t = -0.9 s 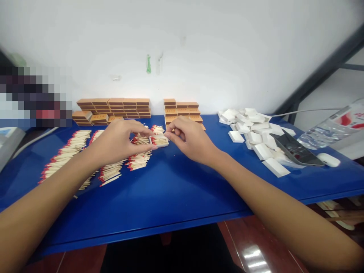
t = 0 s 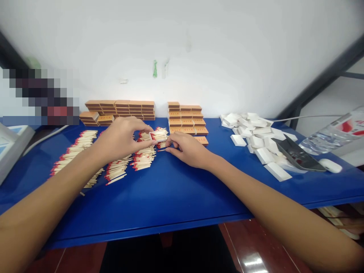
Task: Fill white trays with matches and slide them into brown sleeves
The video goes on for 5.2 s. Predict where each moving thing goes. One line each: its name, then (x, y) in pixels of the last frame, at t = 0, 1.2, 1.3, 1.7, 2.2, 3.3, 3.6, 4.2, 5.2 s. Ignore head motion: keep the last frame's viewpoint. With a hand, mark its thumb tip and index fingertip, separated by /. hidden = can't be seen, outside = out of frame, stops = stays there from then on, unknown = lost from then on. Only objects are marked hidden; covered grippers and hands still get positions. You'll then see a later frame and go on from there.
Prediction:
white tray with matches: (159, 137) (159, 137) (159, 137) (159, 137) (158, 137) (160, 139) (168, 146) (157, 134) (165, 144)
left hand: (156, 140)/(153, 135) (156, 140)/(153, 135) (156, 140)/(153, 135) (156, 140)/(153, 134) (155, 140)/(152, 134) (159, 143)/(155, 136) (169, 151)/(165, 143) (155, 136)/(151, 132) (166, 151)/(163, 142)
right hand: (168, 148)/(169, 150) (169, 148)/(170, 149) (168, 148)/(170, 150) (167, 150)/(168, 152) (168, 150)/(169, 151) (174, 136)/(176, 139) (171, 139)/(172, 142) (170, 147)/(170, 149) (171, 138)/(173, 142)

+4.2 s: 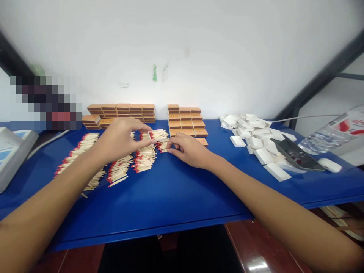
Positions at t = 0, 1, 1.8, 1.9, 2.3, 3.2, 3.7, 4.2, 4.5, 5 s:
white tray with matches: (158, 136) (166, 146) (160, 141) (160, 140) (162, 144) (167, 149) (169, 159) stops
red-tipped match: hidden hidden (169, 158) (169, 158) (168, 150) (171, 152) hidden hidden hidden hidden
left hand: (155, 139)/(152, 134) (167, 153)/(163, 144) (157, 144)/(155, 138) (157, 144)/(155, 138) (159, 149)/(157, 141) (168, 156)/(165, 148) (168, 168)/(166, 158) (170, 159)/(167, 159) (168, 158)/(166, 161) (167, 158)/(167, 161)
right hand: (171, 149)/(171, 151) (172, 140)/(173, 144) (173, 152)/(175, 152) (172, 156)/(175, 155) (174, 147)/(176, 150) (174, 154)/(174, 152) (170, 164)/(177, 165) (175, 155)/(178, 154) (175, 154)/(178, 156) (171, 156)/(177, 158)

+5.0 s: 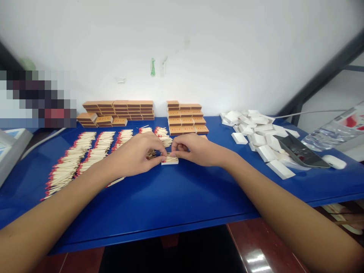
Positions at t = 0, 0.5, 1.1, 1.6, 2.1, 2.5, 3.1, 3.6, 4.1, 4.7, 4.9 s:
left hand: (166, 157)/(166, 160) (167, 158)/(166, 161) (168, 159)/(169, 161) (168, 159)/(167, 162) (170, 165)/(168, 158) (163, 166)/(160, 159) (162, 169)/(161, 158) (159, 166)/(158, 161) stops
right hand: (171, 154)/(176, 156) (173, 159)/(180, 160) (174, 158)/(180, 158) (177, 157)/(176, 157) (177, 144)/(176, 146) (171, 147)/(168, 148) (169, 148)/(171, 150) (168, 148)/(170, 149) (169, 147)/(171, 149) (169, 149)/(172, 151) (171, 144)/(175, 147)

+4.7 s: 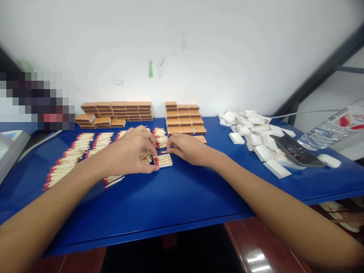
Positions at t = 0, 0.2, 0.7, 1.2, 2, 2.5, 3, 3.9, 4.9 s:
white tray with matches: (163, 161) (163, 159) (163, 159) (164, 159) (163, 159) (165, 160) (163, 158) (164, 159) (163, 144)
brown matchbox sleeve: (201, 139) (201, 139) (201, 139) (201, 139) (201, 139) (201, 139) (199, 140) (197, 140) (179, 142)
left hand: (157, 167)/(155, 162) (159, 166)/(156, 162) (158, 164)/(156, 160) (159, 165)/(157, 161) (161, 165)/(158, 163) (162, 161)/(159, 158) (161, 167)/(157, 156) (162, 167)/(156, 163) (159, 152)/(157, 143)
right hand: (167, 150)/(170, 152) (169, 145)/(172, 148) (167, 151)/(171, 153) (172, 151)/(173, 154) (159, 169)/(146, 169) unknown

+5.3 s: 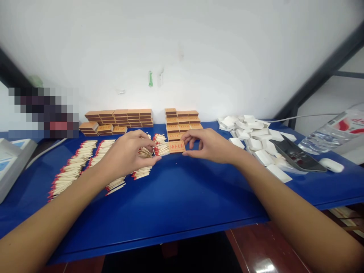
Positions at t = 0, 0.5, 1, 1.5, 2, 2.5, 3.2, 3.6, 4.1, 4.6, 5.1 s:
brown matchbox sleeve: (177, 146) (170, 149) (169, 147) (168, 150) (169, 146) (190, 119) (182, 110) stops
left hand: (160, 158)/(156, 150) (164, 158)/(159, 149) (165, 154)/(163, 146) (162, 147)/(163, 145) (161, 145)/(160, 144) (153, 144)/(152, 138) (162, 120)/(156, 124) (169, 114)/(160, 119) (171, 115)/(160, 119) (166, 116)/(163, 110) (146, 106)/(141, 109)
right hand: (184, 155)/(183, 146) (179, 158)/(177, 146) (177, 157)/(174, 145) (173, 161)/(172, 149) (174, 158)/(173, 147) (192, 125)/(193, 120) (183, 114)/(185, 110) (182, 114)/(183, 109) (191, 117)/(197, 116) (184, 116)/(194, 116) (192, 104)/(199, 109)

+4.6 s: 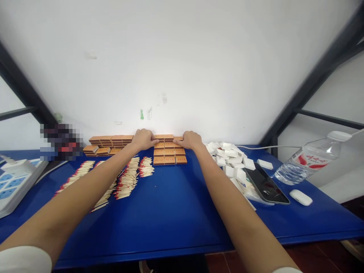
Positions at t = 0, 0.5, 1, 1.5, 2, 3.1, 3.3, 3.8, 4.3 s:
empty white tray: hidden hidden hidden (209, 144) (210, 142) (151, 190) (148, 187) (148, 185) (147, 192)
small bunch of matches: hidden hidden hidden hidden hidden (148, 172) (149, 172) (146, 181) (148, 181)
left hand: (157, 141)/(155, 135) (140, 134)/(137, 135) (137, 140)/(136, 139) (116, 155)/(118, 154) (121, 161)/(124, 158) (147, 196)/(143, 191) (144, 191)/(142, 186) (143, 189)/(143, 183) (143, 197)/(140, 190)
right hand: (173, 141)/(183, 141) (180, 132)/(187, 135) (183, 130)/(186, 132) (205, 139)/(211, 140) (205, 144)/(208, 138) (150, 173)/(151, 174) (152, 171)/(154, 173) (147, 182)/(149, 184) (153, 179)/(154, 179)

